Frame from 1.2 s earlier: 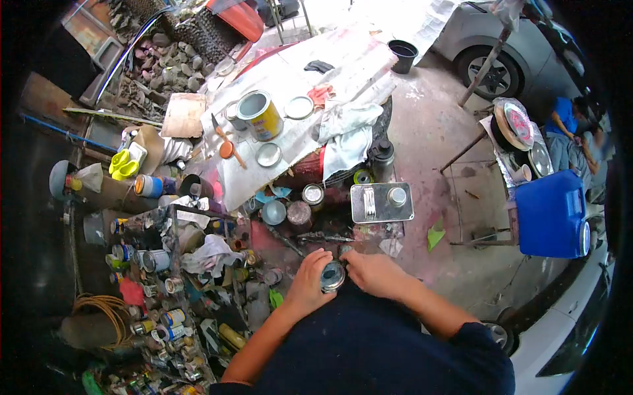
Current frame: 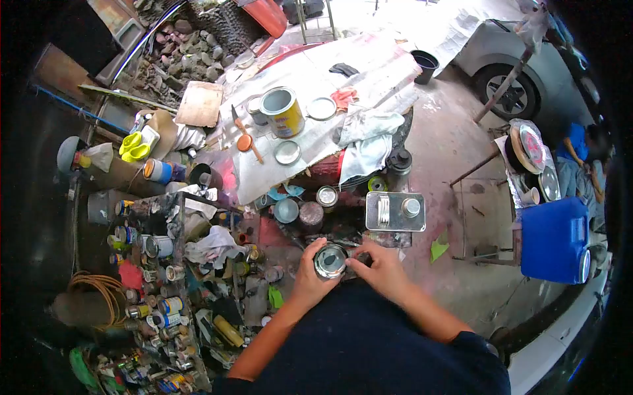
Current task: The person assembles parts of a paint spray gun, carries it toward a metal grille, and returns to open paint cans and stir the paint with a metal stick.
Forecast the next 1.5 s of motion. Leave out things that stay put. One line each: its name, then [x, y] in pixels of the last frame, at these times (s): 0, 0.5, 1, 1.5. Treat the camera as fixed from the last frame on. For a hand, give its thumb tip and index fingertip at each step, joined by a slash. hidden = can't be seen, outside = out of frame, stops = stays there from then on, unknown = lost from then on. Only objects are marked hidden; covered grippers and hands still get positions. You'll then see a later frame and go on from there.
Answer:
small metal paint can: [329, 264] [320, 269] [309, 259] [271, 230]
small round metal can lid: [330, 261] [323, 266] [389, 275] [419, 271]
thin metal prying tool: [356, 257] [358, 257] [361, 257] [399, 255]
left hand: [340, 273]/[322, 243] [329, 276]/[310, 249] [321, 269]/[295, 241] [281, 238]/[258, 219]
right hand: [352, 263]/[354, 256] [334, 266]/[337, 258] [376, 267]/[374, 262] [411, 263]/[413, 261]

